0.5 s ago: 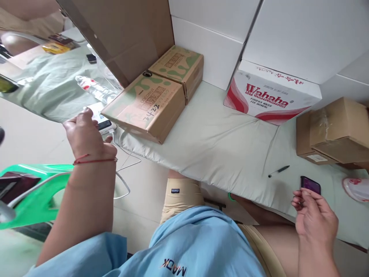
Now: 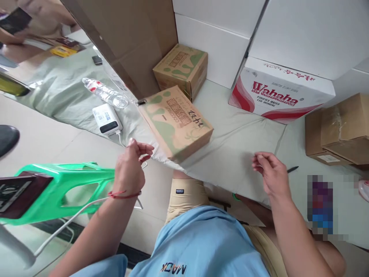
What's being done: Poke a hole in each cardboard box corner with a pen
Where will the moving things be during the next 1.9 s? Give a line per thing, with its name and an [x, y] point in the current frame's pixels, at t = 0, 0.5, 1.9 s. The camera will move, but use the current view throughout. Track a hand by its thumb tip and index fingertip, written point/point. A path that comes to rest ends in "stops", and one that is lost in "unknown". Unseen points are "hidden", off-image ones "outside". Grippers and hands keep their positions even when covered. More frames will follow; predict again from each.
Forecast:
green-patterned cardboard box marked 2422: [176, 123] [187, 126] [262, 189]
left hand: [133, 135]/[145, 145] [178, 137]/[168, 124] [252, 205]/[249, 166]
right hand: [258, 155]/[256, 155] [215, 135]/[215, 131] [273, 228]/[277, 198]

